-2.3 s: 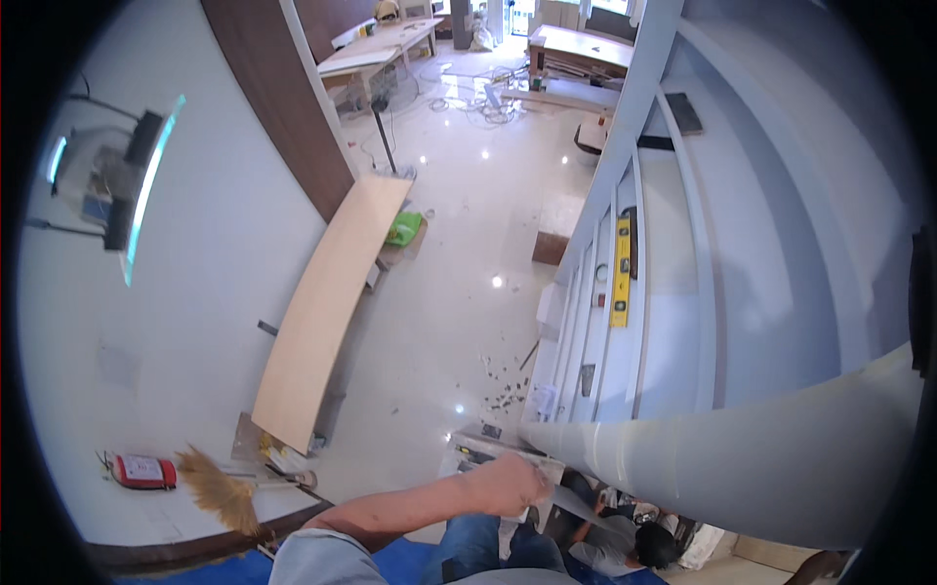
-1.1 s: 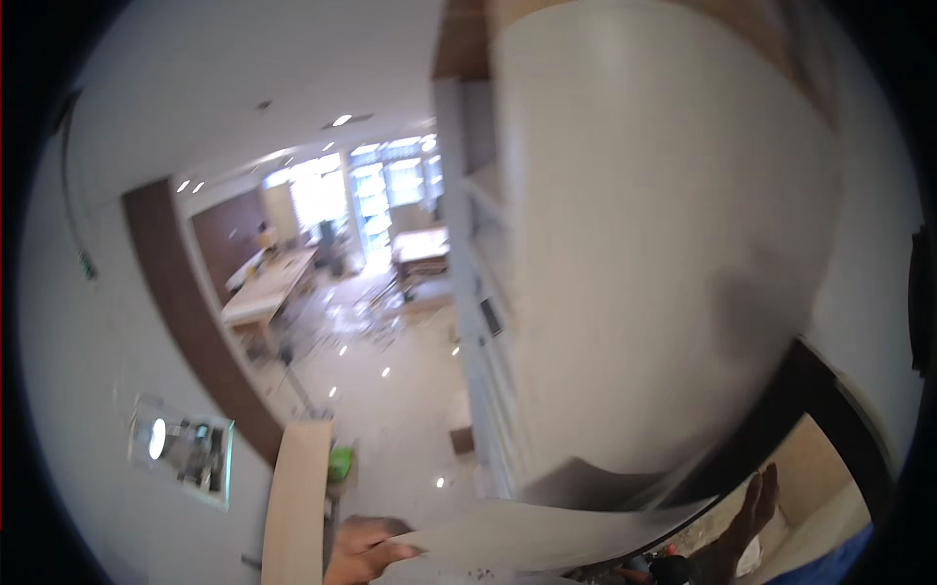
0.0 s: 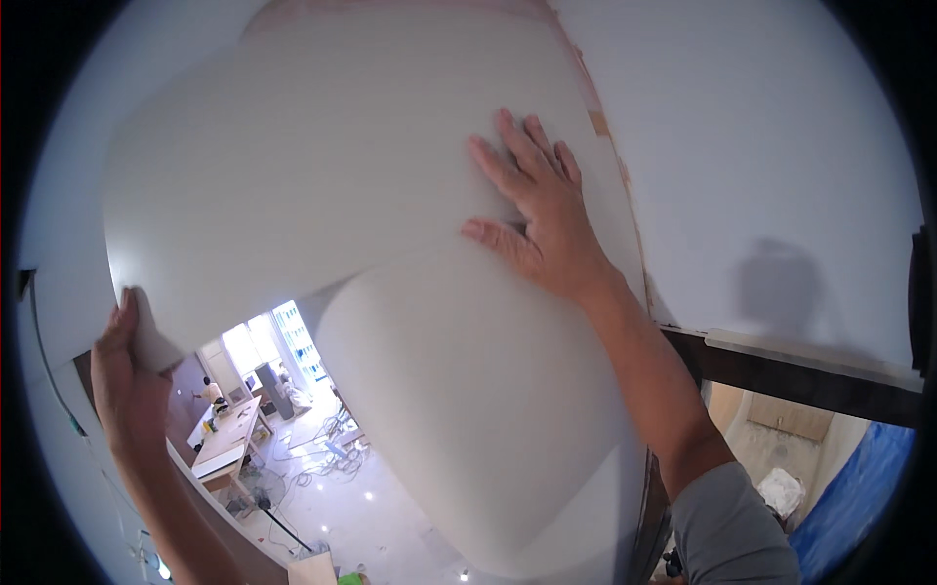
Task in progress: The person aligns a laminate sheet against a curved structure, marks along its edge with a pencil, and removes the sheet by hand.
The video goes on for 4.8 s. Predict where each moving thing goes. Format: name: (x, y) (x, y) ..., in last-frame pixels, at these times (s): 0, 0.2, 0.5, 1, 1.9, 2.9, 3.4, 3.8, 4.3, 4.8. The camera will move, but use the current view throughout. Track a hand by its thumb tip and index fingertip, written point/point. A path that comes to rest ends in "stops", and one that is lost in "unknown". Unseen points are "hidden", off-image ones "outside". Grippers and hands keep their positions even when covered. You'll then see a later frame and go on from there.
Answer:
off-white laminate sheet: (344, 154) (355, 133) (368, 103) (377, 81) (365, 98) (347, 133) (313, 144) (333, 101) (349, 83) (293, 136)
left hand: (121, 295)/(140, 290) (123, 260)/(141, 258) (131, 244)/(149, 240) (122, 235)/(141, 229) (142, 217)/(156, 222) (260, 209)/(277, 153) (222, 249)/(229, 216) (118, 339)/(108, 311) (239, 256)/(204, 233) (259, 226)/(238, 202)
right hand: (461, 235)/(475, 148) (461, 204)/(477, 118) (470, 178)/(481, 102) (464, 179)/(475, 91) (463, 164)/(481, 75) (470, 155)/(489, 62) (486, 141)/(485, 63) (494, 141)/(495, 57) (497, 140)/(502, 54) (487, 146)/(493, 59)

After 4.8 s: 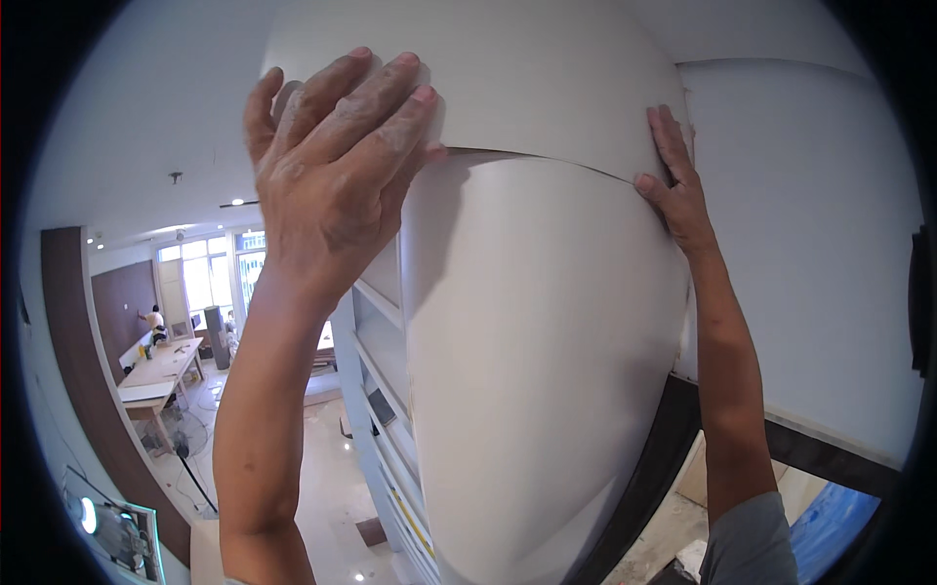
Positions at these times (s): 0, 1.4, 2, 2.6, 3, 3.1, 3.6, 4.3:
off-white laminate sheet: (483, 76) (559, 72) (564, 72) (618, 87) (613, 88) (605, 82) (613, 88) (603, 80)
left hand: (433, 141)/(438, 101) (585, 167)/(584, 99) (584, 153)/(582, 84) (565, 150)/(555, 81) (558, 149)/(559, 86) (561, 153)/(559, 87) (566, 151)/(559, 81) (573, 159)/(565, 90)
right hand: (627, 181)/(648, 111) (601, 169)/(634, 108) (634, 103)/(662, 95) (633, 234)/(678, 213) (645, 219)/(680, 205) (626, 227)/(669, 206) (592, 183)/(642, 149) (679, 211)/(675, 206)

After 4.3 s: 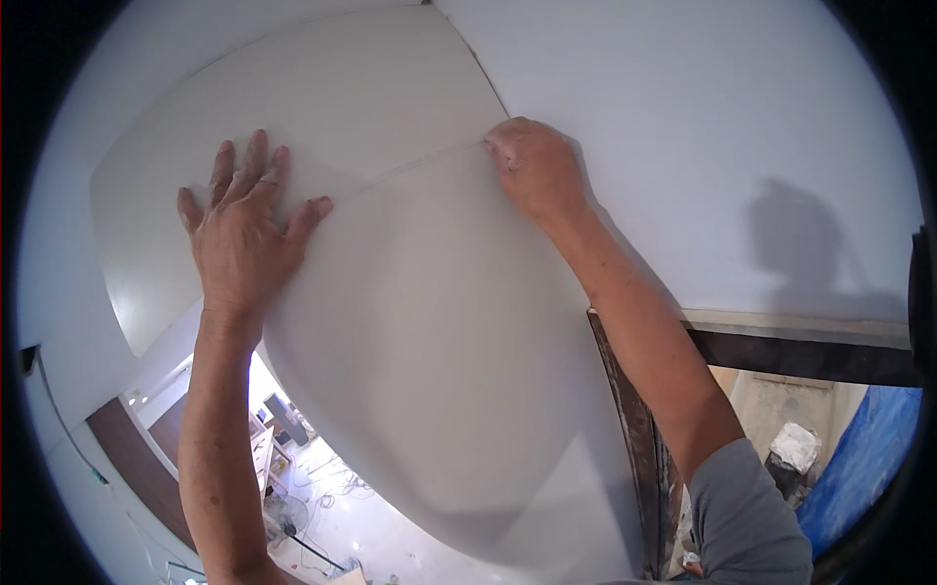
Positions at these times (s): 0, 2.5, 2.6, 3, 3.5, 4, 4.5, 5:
off-white laminate sheet: (300, 117) (282, 130) (283, 130) (282, 126) (274, 143) (248, 179) (240, 178) (237, 178)
right hand: (496, 144)/(492, 140) (491, 125)/(497, 110) (490, 125)/(496, 109) (484, 125)/(490, 106) (413, 154)/(429, 85) (406, 165)/(434, 74) stops

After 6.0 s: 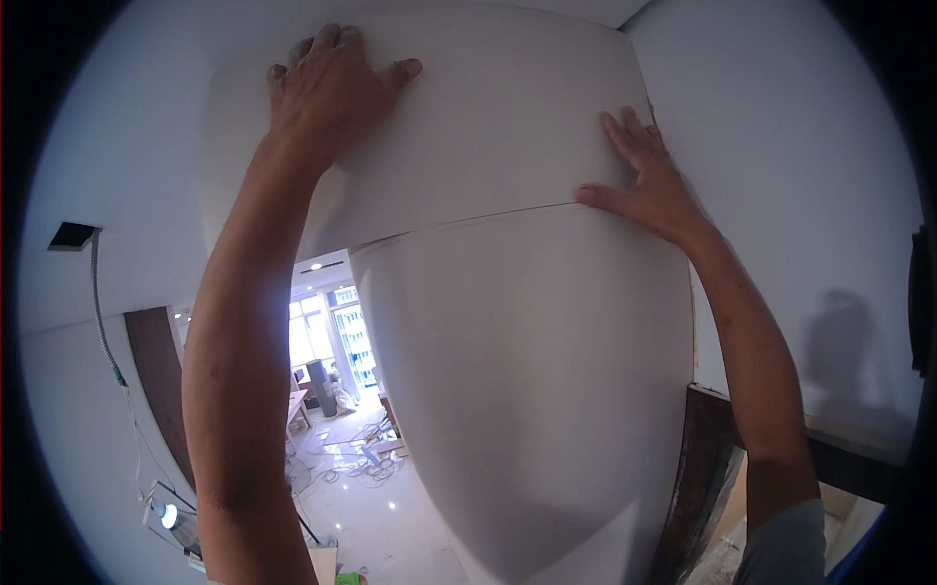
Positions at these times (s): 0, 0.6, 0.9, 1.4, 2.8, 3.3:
left hand: (405, 68)/(347, 33) (329, 72)/(262, 54) (297, 77)/(237, 79) (240, 86)/(227, 109) (174, 100)/(166, 110) (195, 101)/(185, 118)

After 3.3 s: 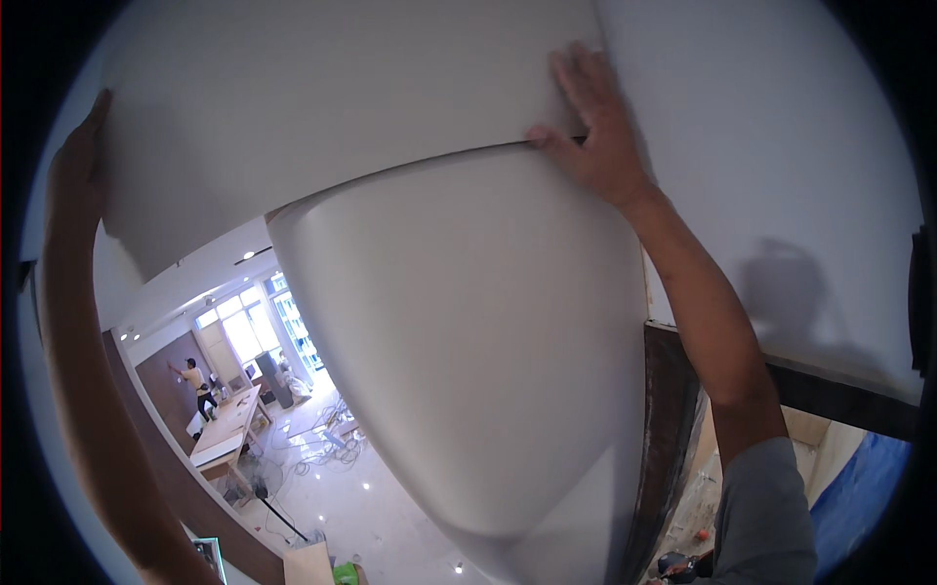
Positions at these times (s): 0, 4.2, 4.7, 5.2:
left hand: (107, 95)/(99, 117) (307, 549)/(287, 523) unknown

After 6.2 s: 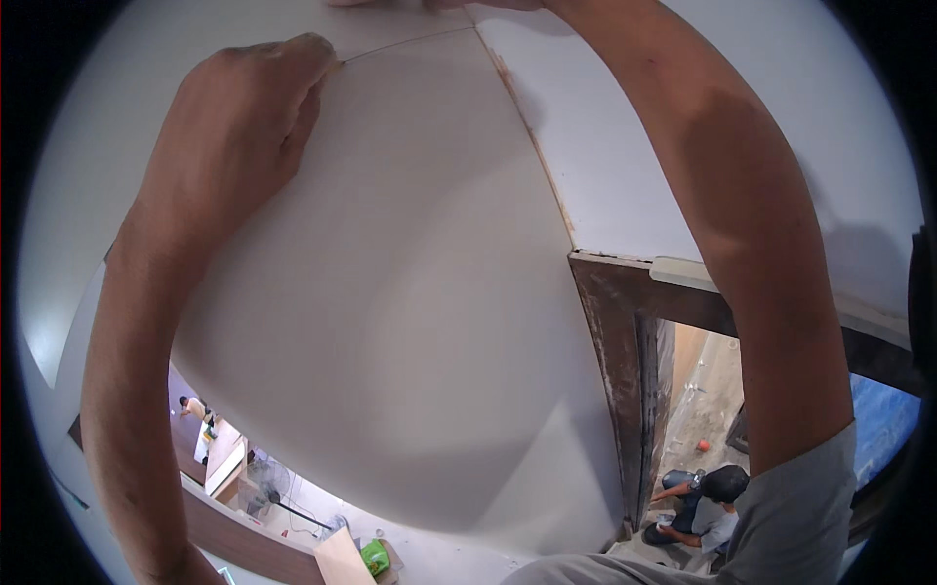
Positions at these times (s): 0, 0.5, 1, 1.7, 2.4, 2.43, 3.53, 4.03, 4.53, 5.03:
off-white laminate sheet: (168, 51) (218, 37) (90, 124) (201, 134) (231, 91) (229, 92) (173, 140) (158, 126) (154, 118) (154, 134)
yellow pencil: (331, 67) hidden hidden (116, 226) (97, 268) (97, 271) hidden (99, 217) (108, 214) (97, 227)
left hand: (307, 80)/(314, 68) (462, 29)/(462, 27) (263, 76)/(261, 90) (96, 229)/(114, 232) (84, 284)/(97, 275) (84, 285)/(96, 276) (69, 214)/(85, 203) (106, 229)/(88, 190) (106, 222)/(94, 187) (102, 230)/(79, 202)
right hand: outside outside outside (205, 126)/(318, 56) (185, 135)/(327, 35) (184, 139)/(326, 36) (240, 89)/(361, 25) (262, 56)/outside (248, 63)/outside (244, 78)/(360, 6)

